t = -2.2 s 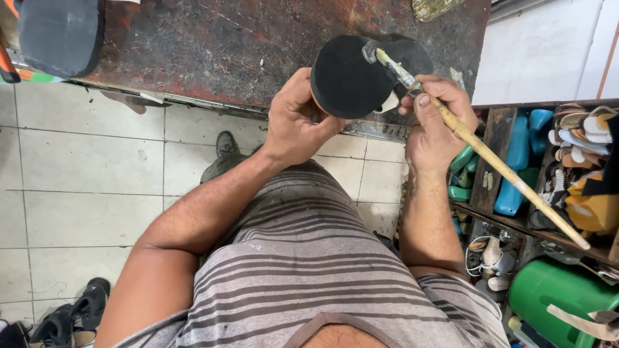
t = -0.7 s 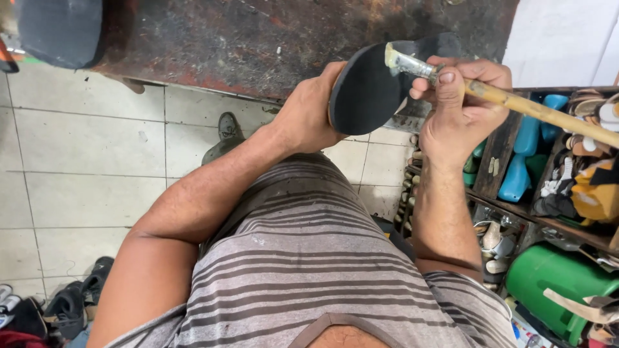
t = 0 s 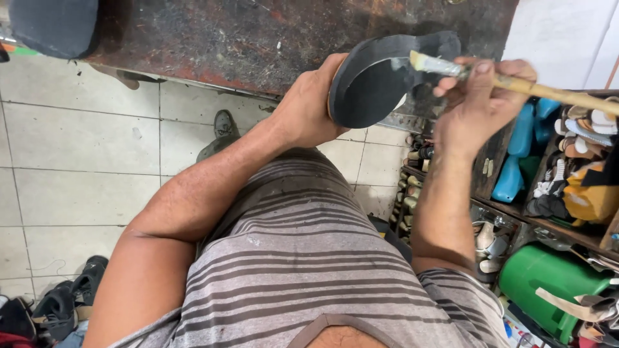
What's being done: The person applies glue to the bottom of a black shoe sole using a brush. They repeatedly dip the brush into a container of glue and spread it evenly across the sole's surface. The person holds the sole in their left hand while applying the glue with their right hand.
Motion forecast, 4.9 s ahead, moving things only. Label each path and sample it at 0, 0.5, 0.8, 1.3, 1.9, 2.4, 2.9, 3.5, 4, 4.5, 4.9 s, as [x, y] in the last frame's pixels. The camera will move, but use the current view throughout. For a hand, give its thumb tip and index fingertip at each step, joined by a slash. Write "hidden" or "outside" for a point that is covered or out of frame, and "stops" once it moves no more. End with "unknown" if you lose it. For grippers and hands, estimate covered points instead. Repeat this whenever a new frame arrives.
long wooden-handled glue brush: [517, 85] [513, 88] [490, 90] [494, 60] [539, 63] [545, 72] [481, 134] [461, 158] [447, 215] [498, 80] [522, 88]
right hand: [486, 63]/[498, 69] [475, 66]/[487, 70] [440, 65]/[466, 70] [463, 33]/[494, 34] [492, 35]/[515, 44] [491, 45]/[508, 55] [418, 101]/[446, 99] [375, 148]/[394, 144] [383, 157]/[377, 144] [432, 61]/[451, 75] [468, 47]/[489, 57]

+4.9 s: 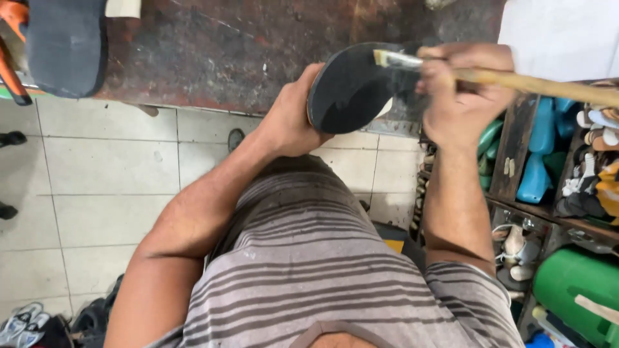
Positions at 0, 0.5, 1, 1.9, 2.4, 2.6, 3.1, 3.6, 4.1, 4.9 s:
black-soled sandal with cream strap: [363, 84] [372, 78] [372, 82] [377, 73] [367, 73] [369, 65] [366, 46] [332, 20] [330, 21] [306, 26]
long wooden-handled glue brush: [501, 79] [547, 60] [532, 90] [446, 129] [590, 38] outside outside outside outside outside
left hand: [336, 121]/[332, 63] [334, 120]/[330, 61] [333, 120]/[332, 61] [336, 122]/[337, 62] [344, 119]/[332, 53] [343, 116]/[322, 45] [340, 91]/[312, 25] [305, 45]/outside [307, 40]/outside outside
right hand: [442, 44]/[464, 52] [497, 36]/[512, 44] [480, 54]/[492, 64] [391, 105]/[389, 120] [582, 15]/[576, 28] outside outside outside outside outside

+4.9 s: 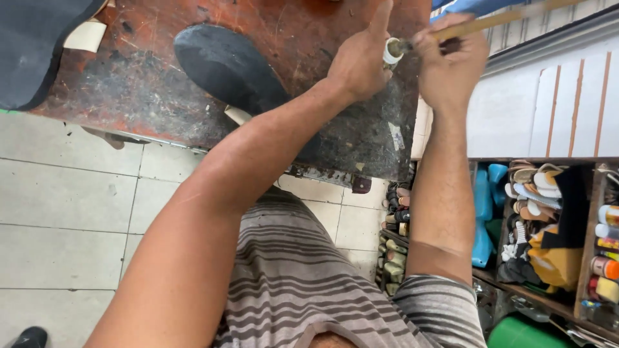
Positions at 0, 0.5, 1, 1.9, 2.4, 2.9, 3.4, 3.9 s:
black-soled sandal with cream strap: [242, 77] [242, 77] [242, 77] [290, 89] [281, 123] [282, 125] [278, 125] [275, 126]
long wooden-handled glue brush: [493, 20] [469, 75] [409, 66] [382, 58] [372, 93] [346, 65] [330, 65] [338, 67]
left hand: [393, 67]/outside [372, 77]/[374, 3] [196, 110]/[173, 85] [256, 83]/[254, 45] [256, 93]/[276, 75] [260, 91]/[278, 68] [258, 93]/[276, 67] [250, 91]/[263, 66]
right hand: [418, 30]/[428, 32] [464, 48]/[448, 61] [410, 71]/[415, 55] [332, 55]/[336, 53] [313, 82]/[329, 78] [290, 71]/[303, 66] [287, 64]/[291, 66] [289, 70]/[300, 74]

